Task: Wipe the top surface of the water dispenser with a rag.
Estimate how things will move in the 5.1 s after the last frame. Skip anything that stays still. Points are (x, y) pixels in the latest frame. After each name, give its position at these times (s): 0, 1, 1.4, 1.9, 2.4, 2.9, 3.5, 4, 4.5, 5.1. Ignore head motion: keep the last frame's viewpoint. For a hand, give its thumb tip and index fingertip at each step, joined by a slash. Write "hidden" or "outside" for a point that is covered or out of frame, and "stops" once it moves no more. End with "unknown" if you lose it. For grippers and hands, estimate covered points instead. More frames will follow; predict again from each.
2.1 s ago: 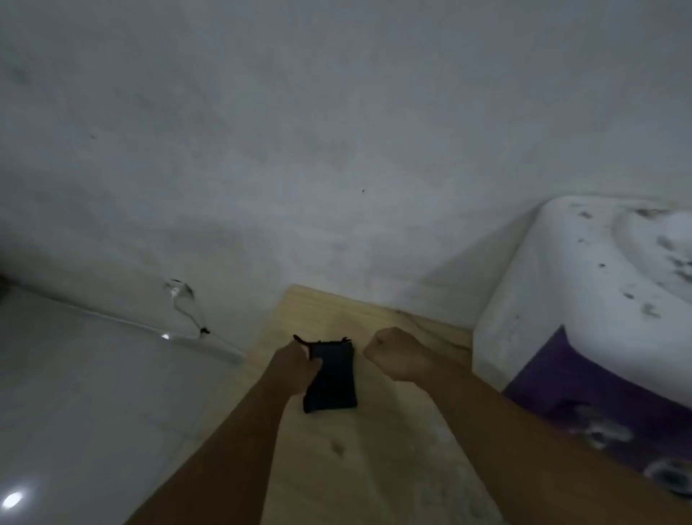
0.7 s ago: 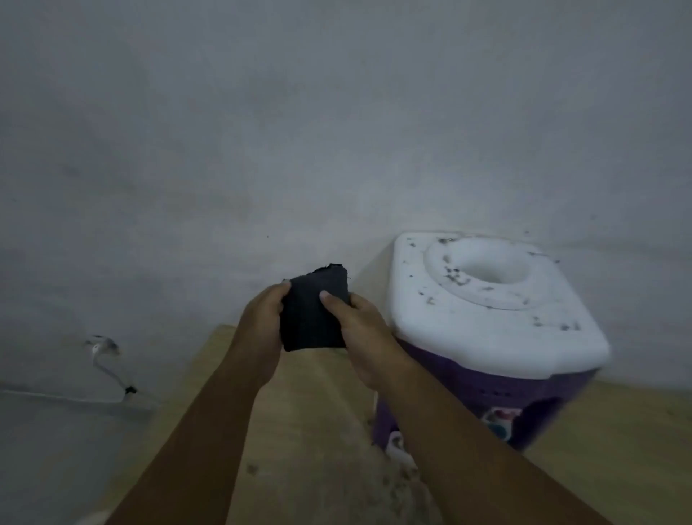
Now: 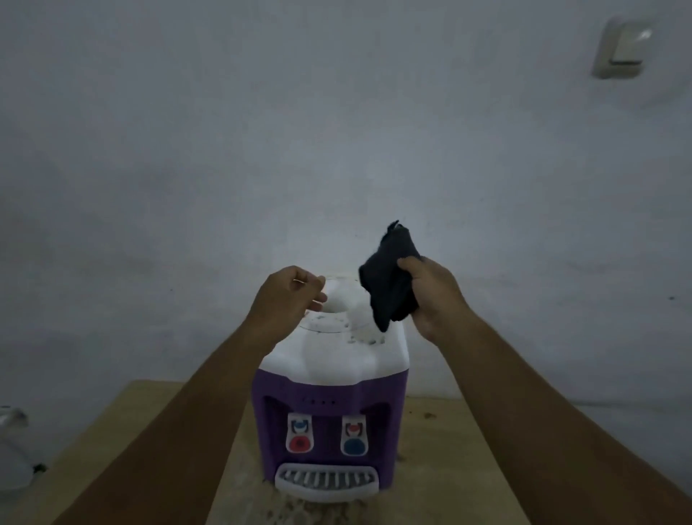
black rag: (388, 277) (372, 280) (376, 287) (371, 284) (347, 273) (379, 299) (356, 278) (359, 282) (369, 311) (378, 315)
left hand: (320, 276)/(319, 285) (294, 292)/(296, 305) (297, 291)/(297, 306) (297, 291)/(297, 309) (296, 293)/(295, 313) stops
right hand: (399, 263)/(394, 260) (379, 283)/(369, 281) (380, 290)/(370, 289) (378, 284)/(374, 295) (358, 268)/(351, 275) (391, 293)/(382, 297) (366, 274)/(361, 280) (370, 283)/(360, 280) (381, 314)/(375, 302) (393, 312)/(381, 310)

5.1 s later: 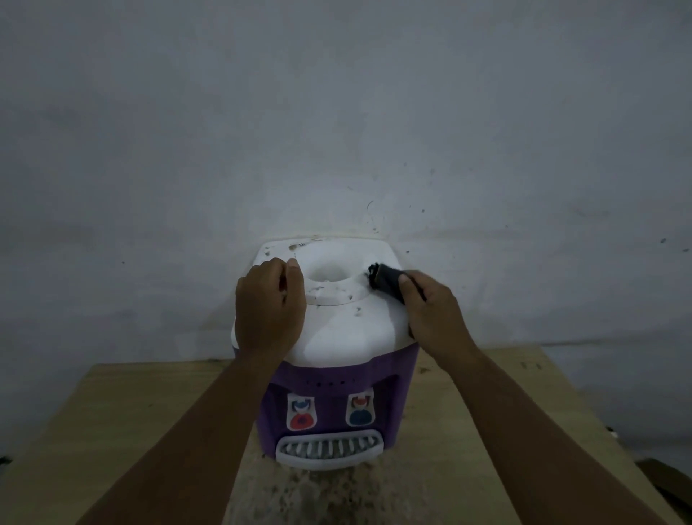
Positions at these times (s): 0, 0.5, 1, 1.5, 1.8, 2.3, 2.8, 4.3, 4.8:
black rag: (387, 280) (376, 251) (369, 307) (364, 296) (361, 298) (325, 303) (333, 309) (307, 309) (302, 307)
left hand: (289, 261)/(288, 292) (288, 260)/(286, 289) (290, 260)/(289, 290) (280, 263)/(291, 288) (266, 262)/(289, 282) (259, 265)/(284, 277) (262, 267)/(285, 279) (323, 313)/(291, 307) (305, 313)/(280, 300)
right hand: (405, 277)/(389, 275) (394, 248)/(382, 253) (385, 302)/(370, 295) (375, 303)/(372, 290) (380, 294)/(361, 291) (337, 309)/(331, 291) (336, 327)/(338, 309) (393, 254)/(379, 250) (380, 260)/(371, 257)

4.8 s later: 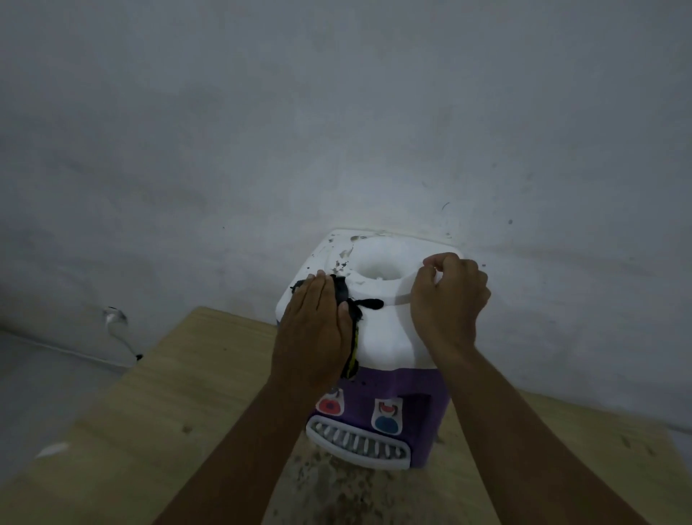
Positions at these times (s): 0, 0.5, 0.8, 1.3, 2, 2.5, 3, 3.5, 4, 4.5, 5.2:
black rag: (342, 299) (332, 286) (328, 278) (332, 267) (340, 243) (350, 242) (371, 247) (385, 263) (383, 256) (364, 255) (372, 302)
left hand: (340, 305)/(326, 287) (323, 279)/(316, 258) (319, 271)/(317, 252) (322, 254)/(327, 249) (333, 236)/(333, 236) (348, 217)/(349, 236) (385, 216)/(373, 240) (410, 235)/(417, 242) (386, 250)/(411, 237) (356, 243)/(372, 237) (373, 280)/(386, 279)
right hand: (433, 268)/(426, 264) (427, 262)/(422, 255) (433, 261)/(429, 252) (424, 262)/(424, 260) (425, 262)/(416, 268) (434, 258)/(424, 264) (432, 259)/(422, 263) (436, 261)/(423, 262) (446, 265)/(434, 266) (451, 266)/(439, 273) (452, 264)/(436, 266)

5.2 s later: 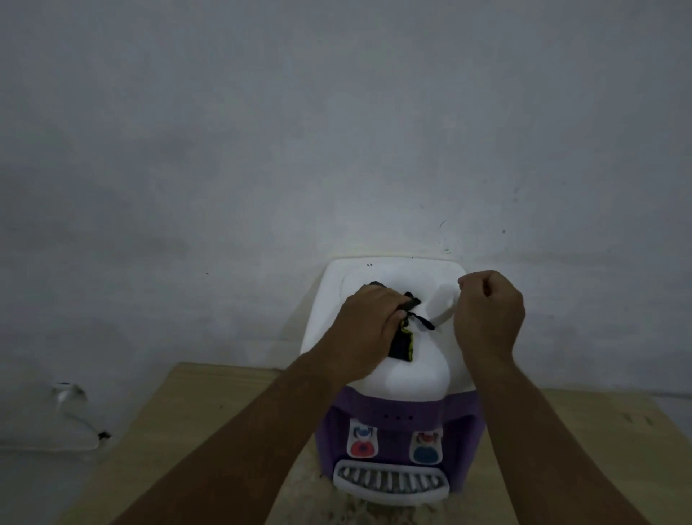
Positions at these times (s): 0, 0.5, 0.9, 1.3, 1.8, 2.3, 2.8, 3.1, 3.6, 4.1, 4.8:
black rag: (402, 330) (435, 327) (448, 316) (441, 284) (386, 285) (357, 303) (354, 310) (349, 301) (388, 281) (446, 279) (399, 311)
left hand: (402, 308)/(410, 304) (431, 314)/(440, 287) (455, 282)/(445, 286) (429, 275)/(430, 267) (388, 271)/(384, 267) (348, 287)/(363, 270) (353, 291)/(362, 272) (362, 282)/(369, 258) (400, 277)/(411, 254) (442, 281)/(460, 274) (415, 286)/(401, 256)
right hand: (475, 280)/(459, 284) (500, 285)/(486, 279) (519, 295)/(506, 286) (515, 295)/(497, 288) (506, 289)/(489, 288) (496, 285)/(475, 283) (489, 286)/(468, 286) (483, 283)/(465, 286) (485, 283)/(467, 286) (494, 285)/(476, 284) (417, 286)/(407, 269)

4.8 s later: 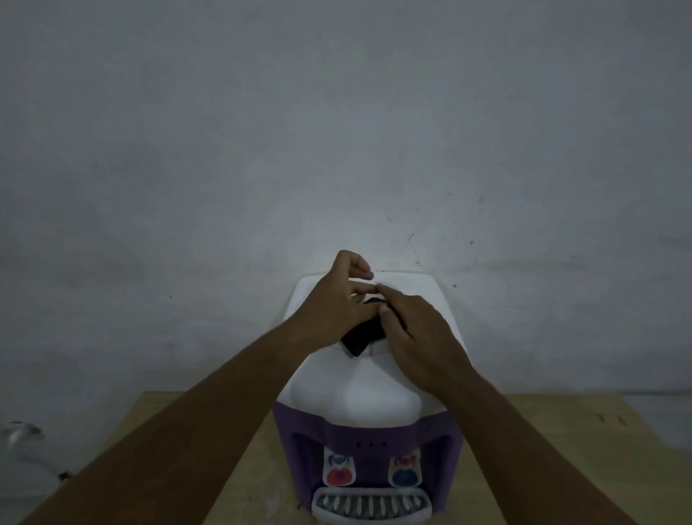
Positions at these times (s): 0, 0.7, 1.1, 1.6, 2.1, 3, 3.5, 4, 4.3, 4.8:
black rag: (368, 330) (364, 307) (371, 311) (353, 309) (403, 344) (421, 346) (428, 328) (354, 353) (300, 354) (402, 349)
left hand: (383, 303)/(368, 273) (314, 288)/(322, 283) (312, 287)/(323, 283) (311, 288)/(321, 282) (330, 298)/(328, 285) (323, 300)/(331, 287) (322, 301)/(333, 289) (308, 280)/(322, 281) (268, 271)/(302, 279) (304, 266)/(326, 289)
right hand: (385, 304)/(375, 286) (358, 313)/(376, 312) (371, 316)/(376, 318) (357, 303)/(360, 311) (407, 365)/(397, 336) (427, 351)/(410, 336) (434, 333)/(421, 324) (362, 369)/(354, 355) (305, 365)/(307, 369) (413, 365)/(401, 354)

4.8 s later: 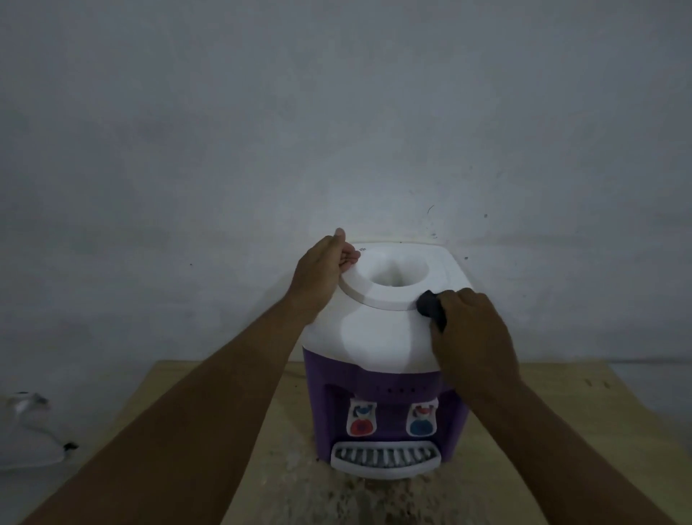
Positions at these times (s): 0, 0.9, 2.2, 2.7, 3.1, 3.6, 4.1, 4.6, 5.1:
black rag: (431, 306) (368, 329) (399, 251) (377, 232) (434, 243) (407, 235) (471, 280) (452, 284) (481, 296)
left hand: (337, 231)/(356, 253) (349, 235)/(367, 270) (380, 272)/(362, 249) (376, 272)/(366, 254) stops
right hand: (441, 320)/(430, 311) (365, 339)/(360, 327) (409, 250)/(409, 253) (378, 235)/(383, 240) (444, 246)/(449, 249) (406, 239)/(411, 247) (465, 280)/(459, 283) (461, 284)/(454, 285) (473, 298)/(460, 296)

